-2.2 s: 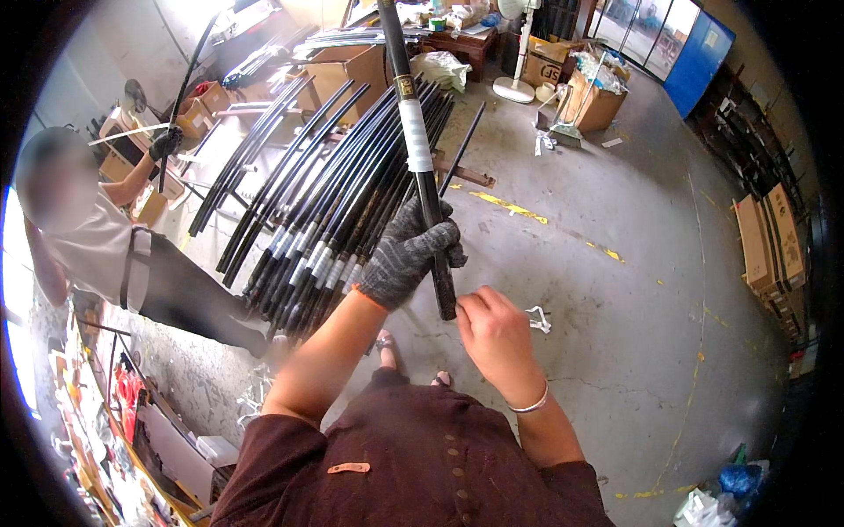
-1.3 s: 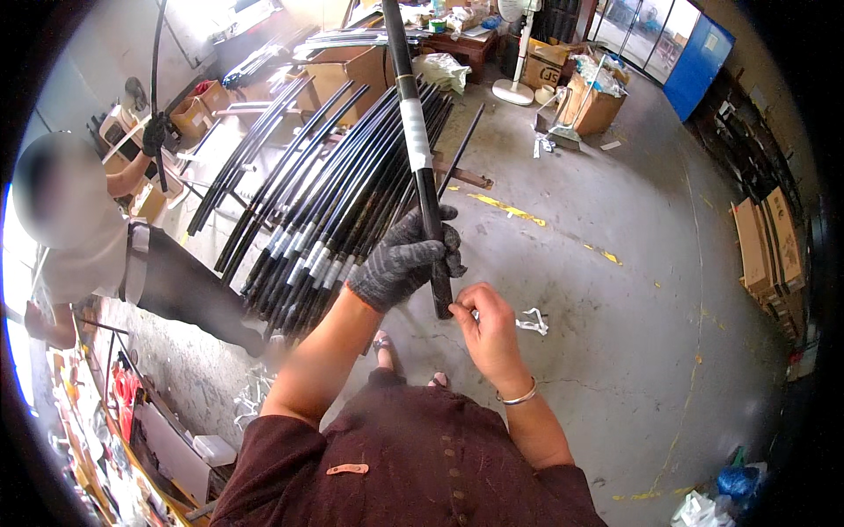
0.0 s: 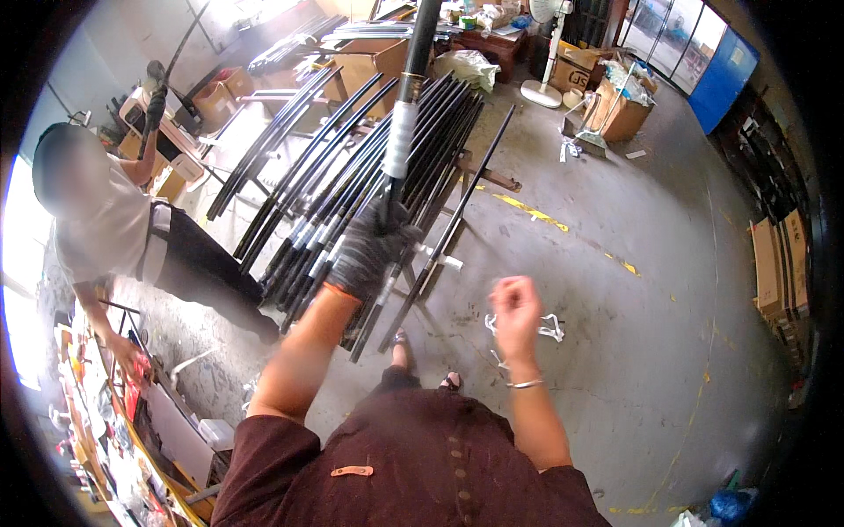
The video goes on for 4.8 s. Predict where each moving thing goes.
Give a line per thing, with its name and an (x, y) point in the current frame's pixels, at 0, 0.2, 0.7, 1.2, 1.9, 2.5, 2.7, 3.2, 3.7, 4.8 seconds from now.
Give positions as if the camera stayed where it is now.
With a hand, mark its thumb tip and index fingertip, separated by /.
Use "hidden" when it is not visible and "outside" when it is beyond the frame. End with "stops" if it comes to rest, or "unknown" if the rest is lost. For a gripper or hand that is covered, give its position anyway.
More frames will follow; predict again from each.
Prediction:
black fishing rod with gold lettering: (405, 116) (421, 118) (431, 127) (412, 129) (412, 121) (412, 107) (475, 108) (511, 125) (482, 118) (477, 126)
white wrapping strip: (400, 140) (414, 141) (430, 134) (413, 139) (414, 129) (410, 99) (476, 105) (512, 126) (483, 113) (476, 128)
clear plastic film: hidden hidden hidden (432, 302) (455, 288) (530, 324) (555, 335) hidden hidden hidden
left hand: (418, 234)/(407, 217) (419, 239)/(419, 225) (454, 227)/(451, 218) (445, 217)/(438, 209) (457, 208)/(446, 197) (459, 175)/(444, 165) (494, 190)/(488, 170) (534, 216)/(520, 185) (482, 169)/(507, 161) (470, 177)/(510, 174)
right hand: (495, 287)/(504, 297) (481, 295)/(491, 294) (440, 298)/(443, 291) (442, 307)/(440, 307) (477, 309)/(477, 310) (493, 359)/(497, 361) (557, 318)/(564, 323) (490, 316)/(517, 276) (488, 325)/(498, 290) (514, 311)/(513, 313)

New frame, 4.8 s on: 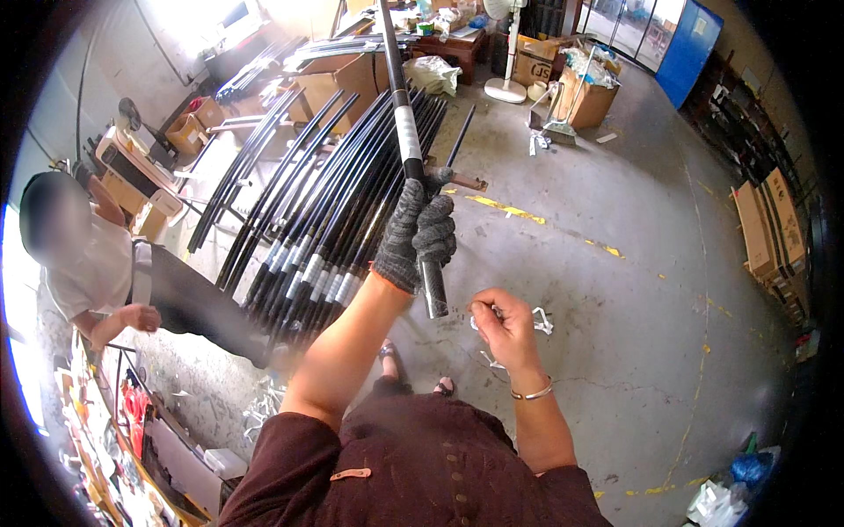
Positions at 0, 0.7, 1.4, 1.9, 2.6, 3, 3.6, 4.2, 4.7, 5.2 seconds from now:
black fishing rod with gold lettering: (407, 132) (417, 130) (400, 128) (411, 135) (391, 146) (404, 145) (426, 157) (432, 151) (480, 156) (464, 159)
white wrapping strip: (407, 134) (420, 124) (399, 119) (409, 127) (391, 151) (406, 153) (424, 175) (417, 183) (430, 228) (425, 235)
clear plastic film: hidden (443, 307) (436, 319) (431, 327) (473, 280) (490, 310) (456, 291) (492, 281) hidden hidden
left hand: (407, 183)/(448, 173) (423, 184)/(457, 171) (414, 178)/(442, 162) (429, 183)/(449, 173) (428, 200)/(424, 187) (431, 207)/(430, 205) (442, 266)/(443, 237) (406, 272)/(413, 239) (423, 275)/(432, 238) (432, 266)/(422, 231)
right hand: (473, 309)/(472, 311) (451, 322)/(453, 306) (452, 323)/(465, 307) (430, 349)/(425, 342) (545, 292)/(539, 304) (480, 297)/(487, 286) (456, 287)/(463, 292) (516, 289)/(518, 299) (452, 262)/(456, 237) (435, 268)/(437, 266)

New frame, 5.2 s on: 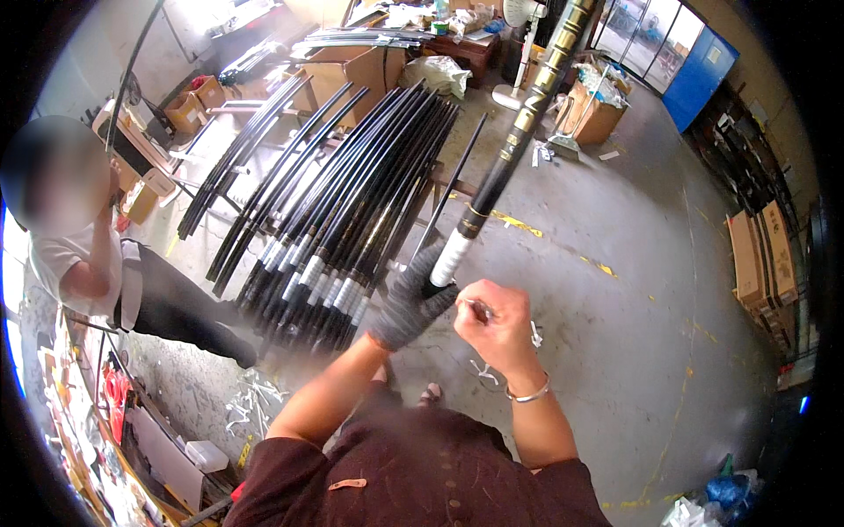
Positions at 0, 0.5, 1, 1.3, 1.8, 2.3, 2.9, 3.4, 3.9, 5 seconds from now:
black fishing rod with gold lettering: (494, 182) (482, 181) (466, 179) (377, 175) (308, 180) (411, 180) (446, 186) stops
black fishing rod with gold lettering: hidden hidden hidden hidden hidden hidden (390, 231) (390, 231) (393, 231) (428, 191)
white wrapping strip: (450, 258) (452, 258) (442, 269) (491, 279) (642, 404) (544, 466) (519, 459) (506, 440) (509, 441) (476, 341)
white wrapping strip: hidden hidden hidden hidden hidden hidden (344, 297) (344, 297) (351, 287) (427, 207)
left hand: (453, 291)/(447, 254) (460, 300)/(453, 252) (448, 327)/(465, 262) (372, 298)/(399, 252) (335, 282)/(333, 261) (395, 300)/(385, 282) (375, 319)/(371, 304) (373, 322)/(377, 302) (359, 303)/(353, 286) (432, 256)/(447, 242)
right hand: (462, 299)/(464, 296) (460, 297)/(464, 299) (449, 298)/(461, 295) (597, 285)/(603, 288) (644, 426)/(643, 430) (580, 490)/(583, 491) (556, 468)/(559, 471) (529, 458)/(532, 461) (528, 453)/(532, 453) (420, 369)/(423, 349)

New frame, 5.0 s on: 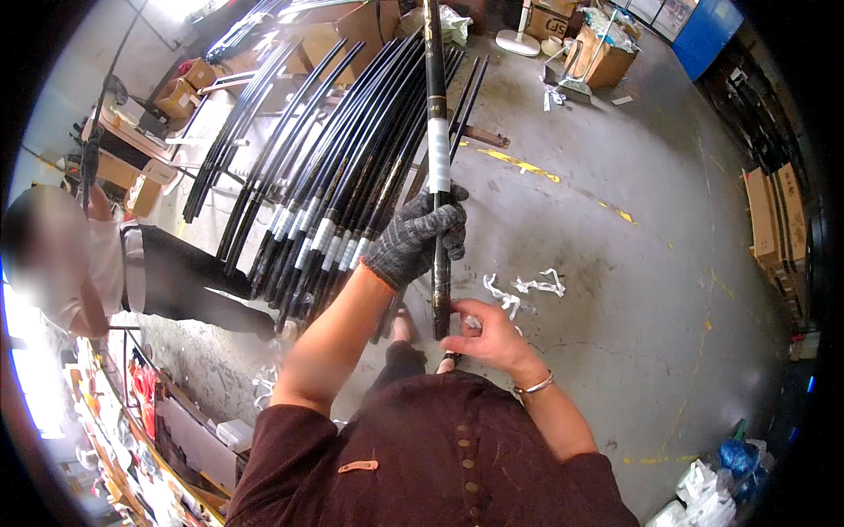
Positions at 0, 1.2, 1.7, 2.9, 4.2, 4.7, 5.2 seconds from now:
black fishing rod with gold lettering: (438, 138) (383, 127) (439, 139) (487, 130) (526, 136) (433, 137) (391, 159)
white wrapping strip: (504, 300) hidden (488, 312) (500, 311) (510, 323) (548, 273) (572, 394)
white wrapping strip: (439, 155) (393, 148) (441, 178) (452, 210) (500, 229) (515, 231) (620, 369)
left hand: (450, 211)/(464, 194) (462, 279)/(457, 236) (448, 307)/(451, 271) (446, 269)/(442, 218) (510, 281)/(509, 231) (418, 276)/(449, 223) (378, 251)/(367, 227)
right hand: (445, 334)/(447, 312) (469, 308)/(476, 305) (478, 253)/(487, 256) (477, 261)/(478, 244) (502, 282)/(517, 266) (592, 233)/(601, 226) (602, 421)/(611, 422)

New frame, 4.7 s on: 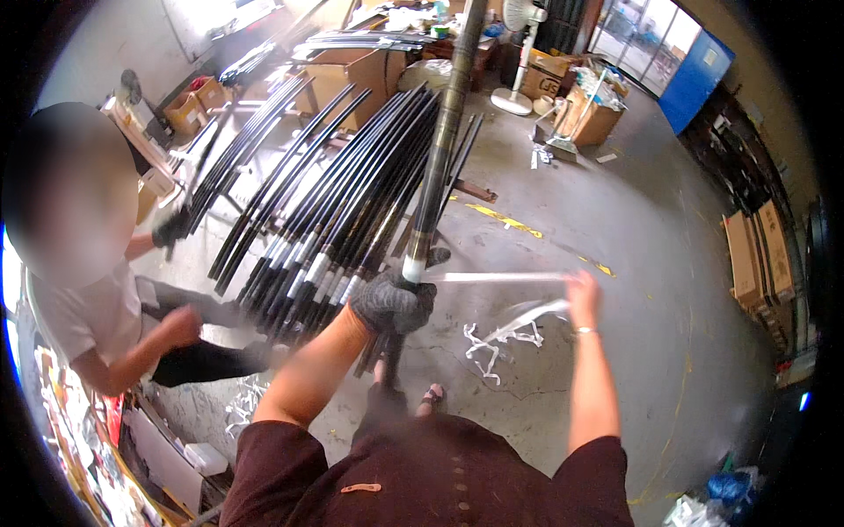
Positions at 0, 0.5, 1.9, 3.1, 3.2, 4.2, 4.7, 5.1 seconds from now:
black fishing rod with gold lettering: (434, 184) (376, 185) (397, 202) (480, 181) stops
black fishing rod with gold lettering: hidden hidden (387, 232) (390, 240) (390, 239) (439, 173) (449, 168) (450, 159)
white wrapping strip: (527, 316) (550, 436) (527, 460) (517, 442) (515, 442) (457, 358) (479, 372) (494, 379)
white wrapping strip: (498, 277) (598, 411) hidden (533, 428) (529, 426) (482, 347) (494, 354) (507, 347)
white wrapping strip: hidden hidden (354, 302) (359, 300) (360, 298) (444, 167) (459, 169) (462, 172)
left hand: (415, 301)/(443, 260) (370, 288)/(362, 264) (407, 324)/(392, 293) (351, 317)/(341, 316) (354, 319)/(344, 316) (456, 279)/(471, 258) (481, 296)/(491, 264) (490, 297)/(492, 262)
right hand: (570, 279)/(578, 273) (581, 461)/(591, 462) (557, 482)/(563, 481) (563, 436)/(567, 436) (561, 432)/(566, 430) (471, 347)/(467, 337) (481, 351)/(485, 347) (479, 327)/(489, 327)

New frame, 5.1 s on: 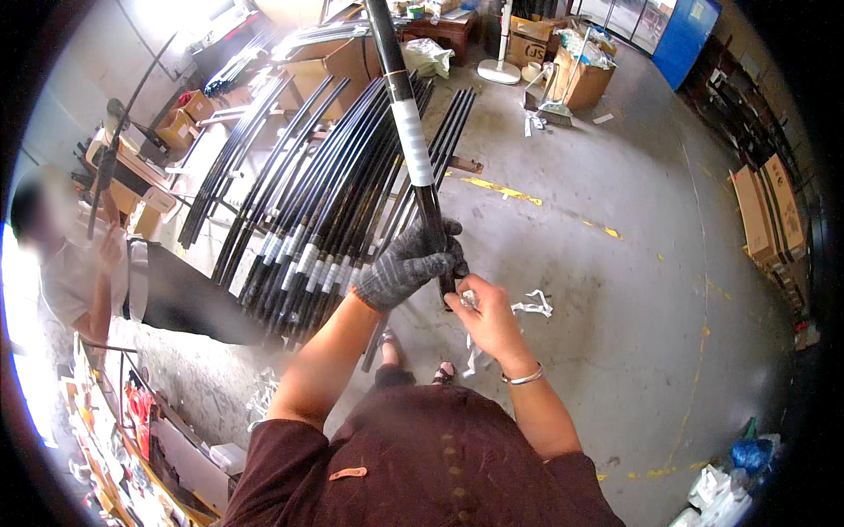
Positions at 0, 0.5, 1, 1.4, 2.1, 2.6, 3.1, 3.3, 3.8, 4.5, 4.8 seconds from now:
black fishing rod with gold lettering: (410, 132) (402, 136) (357, 149) (398, 133) (475, 139) (469, 140) (409, 151) (408, 167) (310, 203) (405, 209) (404, 217)
white wrapping strip: (472, 353) (471, 355) (523, 344) (508, 318) (433, 295) (449, 312) (515, 290) (551, 322) (580, 412) hidden hidden
white wrapping strip: (491, 319) (510, 312) (521, 308) (513, 304) (460, 308) (478, 294) (533, 284) (563, 307) (596, 412) hidden hidden
white wrapping strip: (413, 142) (405, 152) (352, 210) (383, 183) (443, 212) (438, 222) (481, 241) (498, 283) (632, 387) (569, 426) (543, 429)
left hand: (450, 267)/(455, 230) (442, 265)/(438, 233) (377, 252)/(383, 225) (386, 253)/(396, 219) (434, 269)/(440, 245) (439, 278)/(453, 233) (371, 276)/(401, 233) (364, 279)/(385, 238) (317, 249)/(311, 228) (383, 290)/(375, 272) (387, 294)/(376, 272)
right hand: (451, 299)/(463, 299) (457, 285)/(466, 288) (556, 288)/(561, 287) (530, 283)/(535, 288) (442, 246)/(446, 239) (468, 261)/(476, 248) (563, 250)/(570, 245) (619, 306)/(624, 306) (625, 402)/(628, 403) (588, 459)/(596, 465) (575, 467)/(583, 471)

